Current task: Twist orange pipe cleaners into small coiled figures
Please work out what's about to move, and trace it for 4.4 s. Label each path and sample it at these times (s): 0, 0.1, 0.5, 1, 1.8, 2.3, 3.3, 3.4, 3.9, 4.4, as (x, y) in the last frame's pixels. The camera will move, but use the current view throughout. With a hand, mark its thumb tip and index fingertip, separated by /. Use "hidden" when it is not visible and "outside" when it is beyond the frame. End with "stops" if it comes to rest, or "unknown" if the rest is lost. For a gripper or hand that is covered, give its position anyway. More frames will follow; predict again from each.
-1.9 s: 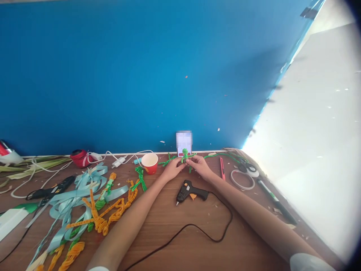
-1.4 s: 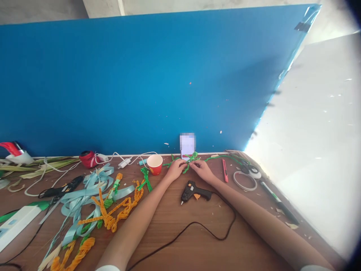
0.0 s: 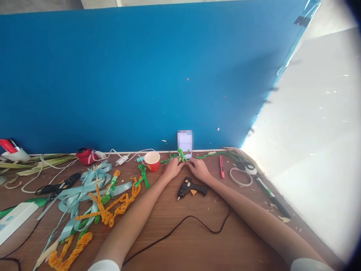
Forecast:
left hand: (185, 163)/(184, 163) (185, 162)/(185, 162) (184, 160)/(186, 160) (184, 158)/(185, 161) (186, 160)/(186, 162) (185, 159)/(187, 162) (181, 151)/(181, 165) (181, 151)/(185, 163) (178, 152)/(182, 161) (190, 161)/(188, 158)
right hand: (188, 163)/(189, 168) (188, 163)/(189, 168) (187, 162)/(189, 167) (187, 162)/(189, 167) (189, 158)/(187, 163) (189, 156)/(189, 157) (187, 159)/(187, 162) (187, 159)/(187, 161) (189, 158)/(188, 162) (191, 157)/(190, 157)

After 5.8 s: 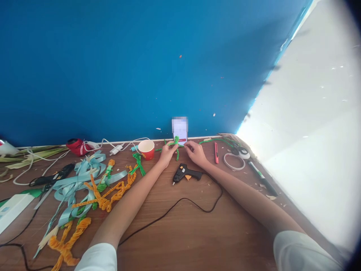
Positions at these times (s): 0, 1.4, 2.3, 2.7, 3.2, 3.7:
green woven stick figure: (177, 144) (175, 143) (168, 140) stops
left hand: (179, 144)/(177, 144) (177, 144)/(174, 145) (171, 139)/(169, 146) (170, 139)/(169, 145) stops
right hand: (186, 147)/(183, 147) (183, 151)/(180, 149) (185, 146)/(183, 139) (182, 148)/(182, 137) (182, 147)/(183, 134) (182, 147)/(183, 134)

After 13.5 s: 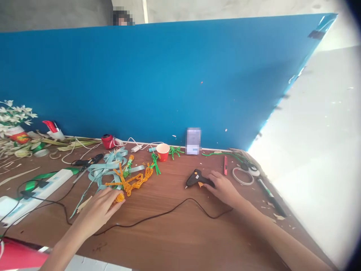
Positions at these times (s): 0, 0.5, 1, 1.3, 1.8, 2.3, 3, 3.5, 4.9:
black hot glue gun: (199, 178) (243, 190) (265, 203) (263, 202) (256, 195) (255, 199) (252, 179) (255, 188) (255, 188)
orange pipe cleaner figure: (119, 199) (126, 193) (133, 187) (166, 183) (174, 184) (174, 183) stops
right hand: (205, 182)/(205, 180) (252, 200)/(250, 197) (275, 219)/(274, 215) (270, 215)/(270, 210) (266, 207)/(265, 203) (261, 210)/(264, 202) (252, 186)/(259, 182) (205, 186)/(198, 170) (195, 184)/(188, 174)

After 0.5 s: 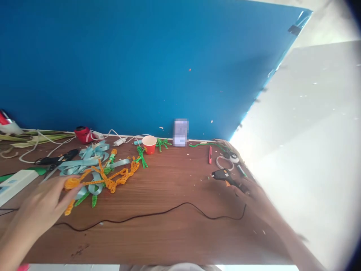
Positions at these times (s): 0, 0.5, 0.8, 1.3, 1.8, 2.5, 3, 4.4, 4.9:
black hot glue gun: (226, 177) (243, 186) (241, 185) (236, 179) (234, 184) (233, 167) (236, 174) stops
orange pipe cleaner figure: (109, 191) (117, 184) (153, 177) (162, 177) stops
right hand: (233, 185)/(231, 182) (250, 199)/(249, 195) (246, 196)/(246, 192) (243, 189)/(242, 186) (239, 193)/(242, 185) (233, 172)/(238, 168) (193, 176)/(186, 161) (183, 175)/(176, 166) (183, 176)/(175, 169)

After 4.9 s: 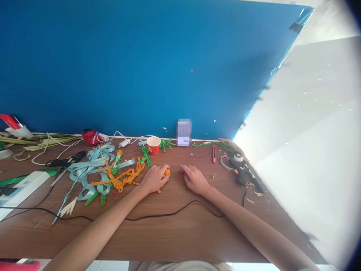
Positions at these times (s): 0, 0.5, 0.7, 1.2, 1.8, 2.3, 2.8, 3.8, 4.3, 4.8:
orange pipe cleaner figure: (165, 174) (163, 168) (175, 160) (176, 159) (189, 149) (188, 151) (187, 151) (177, 148) stops
left hand: (169, 174)/(170, 170) (172, 155)/(170, 159) (174, 143)/(176, 150) (173, 141)/(180, 147) (184, 147)/(186, 149) (189, 152)/(187, 148) (190, 152)/(189, 152) (184, 148)/(182, 149) (178, 145)/(179, 147) (184, 147)/(182, 148)
right hand: (187, 175)/(179, 168) (183, 164)/(180, 166) (181, 149)/(178, 157) (179, 160)/(178, 160) (187, 153)/(186, 149) (185, 153)/(185, 149) (185, 152)/(186, 151) (184, 150)/(184, 150) (180, 154)/(178, 153) (182, 151)/(182, 157)

